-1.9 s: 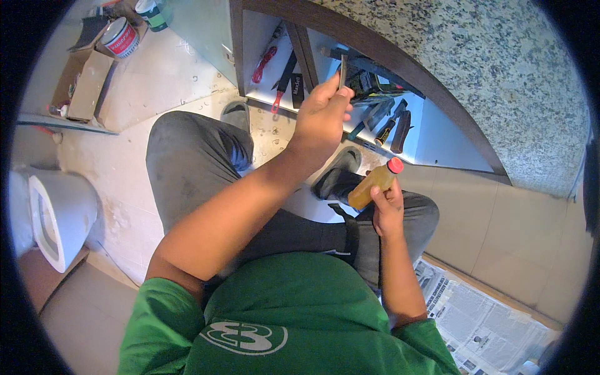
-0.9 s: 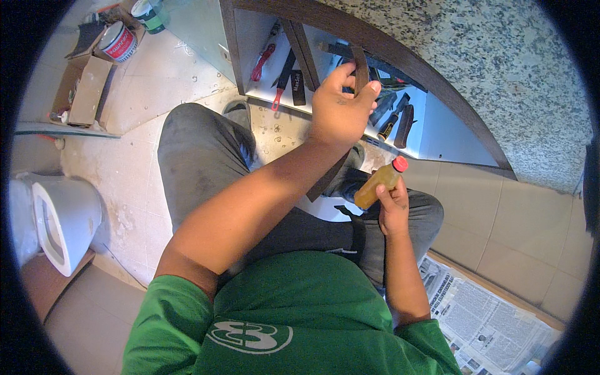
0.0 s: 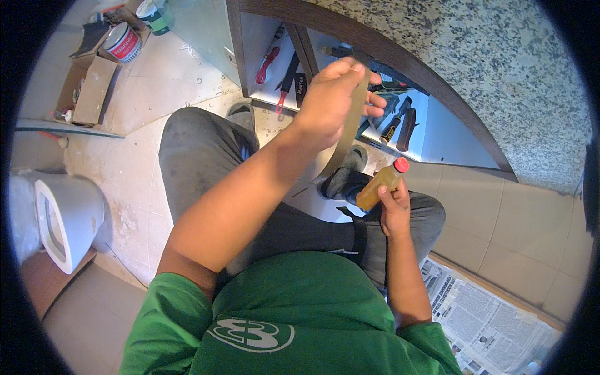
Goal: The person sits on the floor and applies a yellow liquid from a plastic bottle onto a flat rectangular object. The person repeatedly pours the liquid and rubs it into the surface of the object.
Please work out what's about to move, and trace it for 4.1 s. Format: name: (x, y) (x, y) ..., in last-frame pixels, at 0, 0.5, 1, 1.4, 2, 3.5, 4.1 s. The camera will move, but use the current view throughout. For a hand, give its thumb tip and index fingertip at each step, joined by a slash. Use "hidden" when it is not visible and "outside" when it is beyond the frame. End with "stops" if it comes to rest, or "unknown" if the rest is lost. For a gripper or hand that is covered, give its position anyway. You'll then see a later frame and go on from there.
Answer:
long flat brown laminate strip: (353, 122) (374, 119) (360, 145) (326, 109) (359, 122) (351, 122) (379, 143)
left hand: (359, 65)/(371, 73) (387, 78)/(398, 90) (385, 98)/(392, 106) (320, 52)/(334, 58) (366, 66)/(377, 75) (363, 75)/(370, 80) (400, 121)/(403, 128)

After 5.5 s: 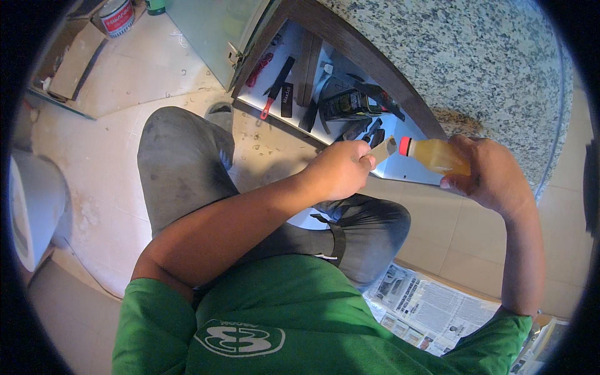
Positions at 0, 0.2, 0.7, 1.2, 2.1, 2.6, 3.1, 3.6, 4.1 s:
plastic bottle of yellow liquid with red cap: (439, 157) (442, 156) (447, 165) (446, 162) (444, 162) (444, 162) (406, 193) (390, 206) (388, 209)
long flat brown laminate strip: (379, 155) (381, 156) (382, 157) (386, 160) (388, 166) (389, 169) (338, 99) (347, 91) (349, 88)
left hand: (371, 160)/(363, 169) (372, 160)/(365, 169) (373, 162)/(365, 171) (379, 168)/(371, 175) (381, 172)/(374, 177) (380, 171)/(370, 182) (338, 107)/(345, 108) (350, 90)/(355, 91) (352, 84)/(358, 88)
right hand: (454, 184)/(458, 151) (457, 183)/(460, 149) (461, 194)/(464, 156) (459, 184)/(461, 153) (461, 177)/(459, 152) (459, 180)/(458, 151) (403, 210)/(407, 192) (387, 220)/(390, 204) (383, 223)/(388, 206)

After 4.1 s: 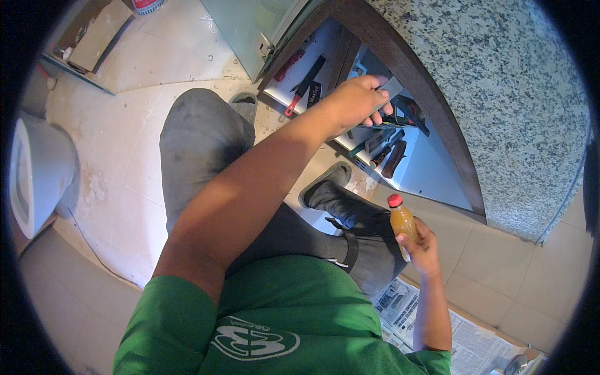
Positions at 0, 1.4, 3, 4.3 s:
plastic bottle of yellow liquid with red cap: (403, 224) (396, 226) (392, 230) (391, 229)
long flat brown laminate strip: (382, 97) (373, 103) (358, 98) (378, 109)
left hand: (386, 94)/(390, 98) (386, 91)/(391, 98) (368, 90)/(375, 90) (386, 96)/(390, 104)
right hand: (396, 237)/(403, 221) (390, 239)/(395, 223) (386, 241)/(391, 227) (384, 240)/(391, 226)

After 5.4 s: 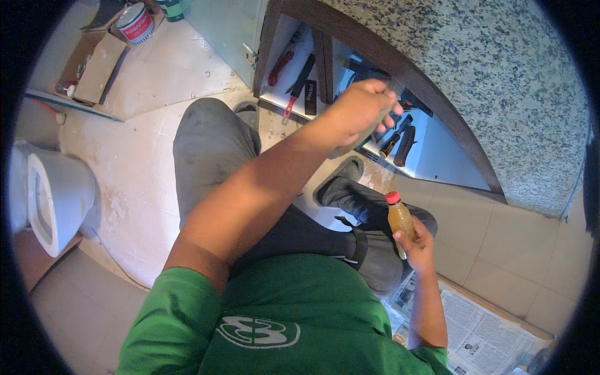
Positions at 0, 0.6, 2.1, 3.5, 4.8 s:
plastic bottle of yellow liquid with red cap: (400, 222) (403, 210) (402, 194) (399, 176) (409, 192)
long flat brown laminate strip: (375, 122) (359, 130) (336, 162) (298, 189) (303, 181)
left hand: (393, 96)/(398, 104) (353, 88)/(360, 90) (333, 141)/(334, 140) (287, 113)/(285, 110) (284, 191)/(283, 187)
right hand: (395, 233)/(400, 219) (397, 221)/(402, 206) (402, 198)/(398, 187) (418, 209)/(430, 180) (401, 206)/(408, 187)

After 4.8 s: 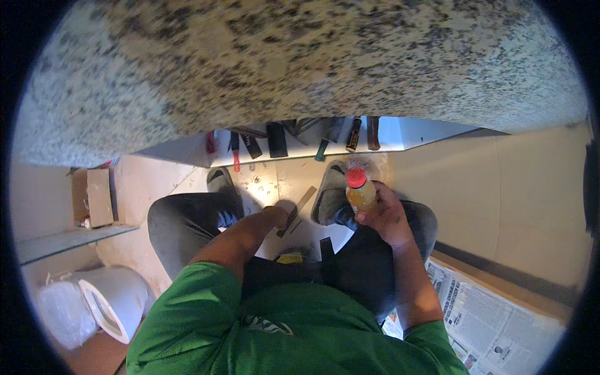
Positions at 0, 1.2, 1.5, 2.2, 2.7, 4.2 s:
plastic bottle of yellow liquid with red cap: (362, 194) (350, 195) (350, 196) (367, 193) (344, 211) (346, 206)
long flat brown laminate strip: (297, 209) hidden hidden (289, 210) (348, 195) (297, 191)
left hand: (285, 226)/(284, 221) (272, 190)/(266, 181) (264, 189)/(258, 181) (290, 199)/(286, 192) (287, 208)/(308, 174) (273, 181)/(269, 176)
right hand: (356, 216)/(361, 187) (350, 216)/(349, 190) (351, 215)/(351, 190) (360, 213)/(356, 189) (344, 232)/(334, 197) (346, 223)/(344, 198)

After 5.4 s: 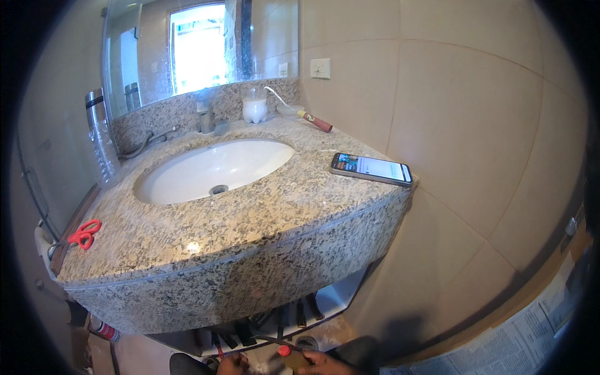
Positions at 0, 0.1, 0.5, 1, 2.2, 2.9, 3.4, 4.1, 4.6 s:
plastic bottle of yellow liquid with red cap: (294, 360) (293, 361) (281, 370) outside (208, 370) (179, 364) (178, 361) (177, 364) (179, 366)
long flat brown laminate strip: (265, 339) (265, 341) (241, 360) outside outside outside outside outside outside
left hand: (245, 358)/(241, 358) (239, 357)/(238, 359) outside outside outside outside outside outside outside
right hand: (299, 372)/(288, 356) (298, 373)/(286, 357) outside/(277, 367) outside outside/(206, 358) outside/(165, 352) (194, 372)/(162, 346) (191, 373)/(161, 350) (191, 374)/(164, 352)

